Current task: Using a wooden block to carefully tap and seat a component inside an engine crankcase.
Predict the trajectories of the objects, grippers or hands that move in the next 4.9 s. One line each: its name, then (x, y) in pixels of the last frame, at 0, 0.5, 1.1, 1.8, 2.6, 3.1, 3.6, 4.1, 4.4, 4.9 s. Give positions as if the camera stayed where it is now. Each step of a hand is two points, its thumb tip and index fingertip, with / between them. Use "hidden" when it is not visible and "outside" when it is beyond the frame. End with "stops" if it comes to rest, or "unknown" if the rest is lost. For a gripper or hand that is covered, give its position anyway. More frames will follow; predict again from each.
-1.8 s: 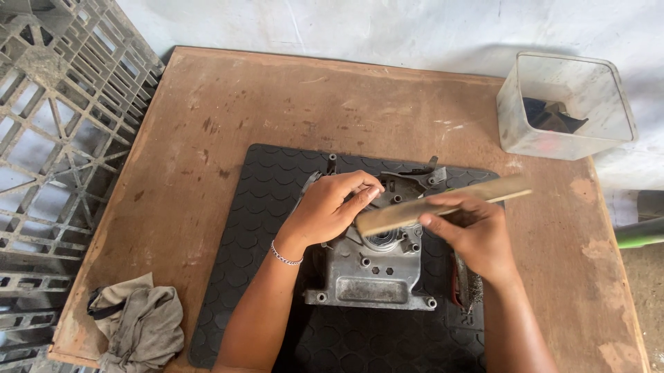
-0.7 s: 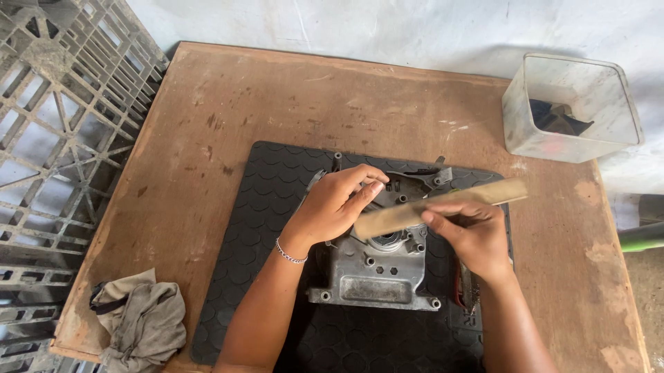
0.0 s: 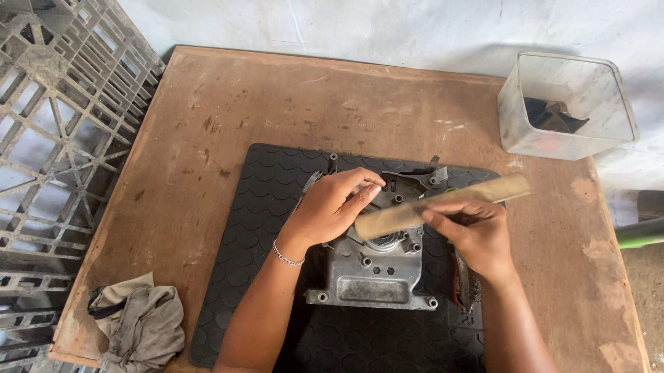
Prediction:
long wooden block: (443, 206) (431, 215) (451, 197) (424, 202) (440, 192) (436, 193) (421, 200) (419, 198) (408, 200) (431, 194)
left hand: (376, 190)/(384, 185) (376, 190)/(385, 184) (376, 192)/(385, 186) (376, 190)/(384, 185) (375, 189)/(383, 185) (367, 178)/(377, 181) (371, 180)/(378, 184) (370, 180)/(379, 180) stops
right hand: (422, 215)/(423, 209) (417, 228)/(419, 220) (428, 205)/(436, 201) (411, 217)/(410, 205) (414, 206)/(413, 196) (408, 214)/(410, 206) (388, 221)/(389, 214) (397, 219)/(394, 209) (385, 220)/(383, 211) (406, 216)/(404, 208)

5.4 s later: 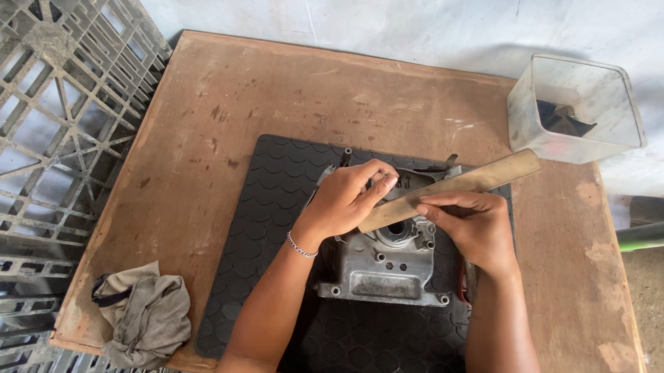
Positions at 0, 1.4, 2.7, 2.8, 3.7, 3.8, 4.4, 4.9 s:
long wooden block: (448, 192) (425, 198) (421, 199) (442, 195) (448, 196) (449, 197) (435, 196) (438, 194)
right hand: (422, 212)/(422, 204) (401, 220)/(400, 212) (398, 221)/(399, 212) (415, 215)/(416, 206) (427, 214)/(426, 205) (429, 216)/(429, 208) (412, 219)/(414, 208) (413, 213)/(440, 159)

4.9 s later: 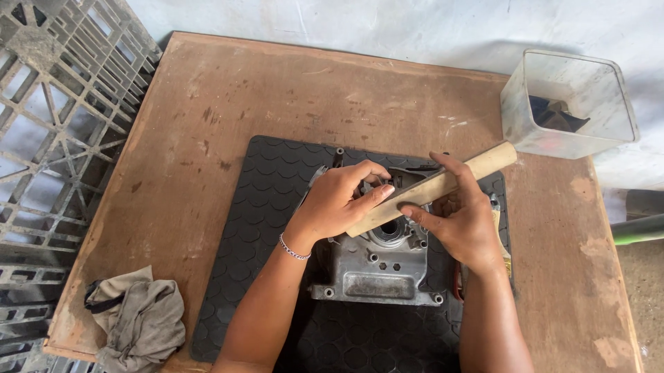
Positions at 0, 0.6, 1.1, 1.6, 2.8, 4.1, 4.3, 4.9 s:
long wooden block: (431, 191) (414, 193) (425, 191) (447, 186) (432, 188) (423, 190) stops
right hand: (406, 210)/(432, 155) (387, 207)/(404, 168) (392, 210)/(408, 171) (414, 201)/(433, 171) (397, 211)/(417, 177) (388, 212)/(407, 179) (394, 211)/(411, 180) (388, 213)/(404, 181)

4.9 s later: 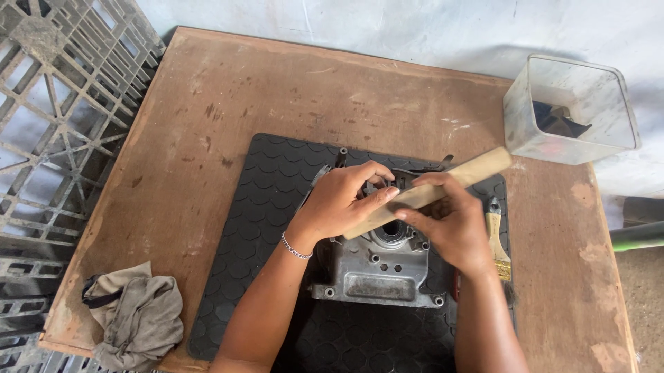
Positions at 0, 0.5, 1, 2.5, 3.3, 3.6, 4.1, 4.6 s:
right hand: (392, 214)/(408, 183) (383, 218)/(398, 186) (401, 212)/(418, 178) (389, 220)/(397, 187) (383, 220)/(395, 186) (383, 222)/(393, 189) (389, 220)/(399, 187) (398, 218)/(409, 185)

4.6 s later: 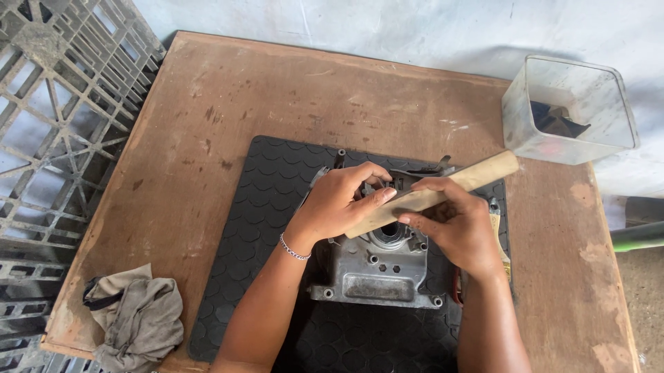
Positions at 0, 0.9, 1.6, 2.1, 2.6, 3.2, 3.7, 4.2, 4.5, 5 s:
long wooden block: (432, 195) (430, 196) (435, 195) (426, 198) (418, 203) (431, 211) (441, 202) (434, 204) (433, 201) (438, 199)
right hand: (398, 220)/(408, 187) (397, 219)/(408, 187) (404, 220)/(414, 188) (396, 223)/(405, 190) (397, 225)/(402, 196) (415, 239)/(418, 207) (422, 226)/(426, 193) (419, 228)/(419, 198) (414, 226)/(418, 194) (414, 226)/(417, 194)

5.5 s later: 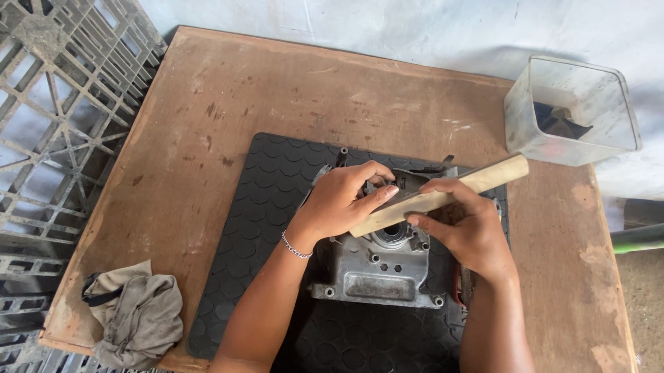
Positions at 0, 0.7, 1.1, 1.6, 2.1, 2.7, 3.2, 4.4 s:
long wooden block: (438, 197) (427, 198) (433, 197) (432, 198) (429, 198) (418, 203) (440, 197) (453, 197)
left hand: (391, 191)/(392, 177) (391, 192)/(393, 179) (390, 192)/(392, 178) (391, 192)/(393, 177) (393, 193)/(393, 181) (395, 193)/(395, 179) (391, 193)/(393, 182) (381, 197)/(388, 193)
right hand: (412, 220)/(420, 191) (402, 223)/(408, 193) (405, 221)/(412, 187) (407, 221)/(414, 188) (405, 220)/(410, 189) (394, 222)/(398, 196) (409, 208)/(418, 187) (421, 214)/(432, 189)

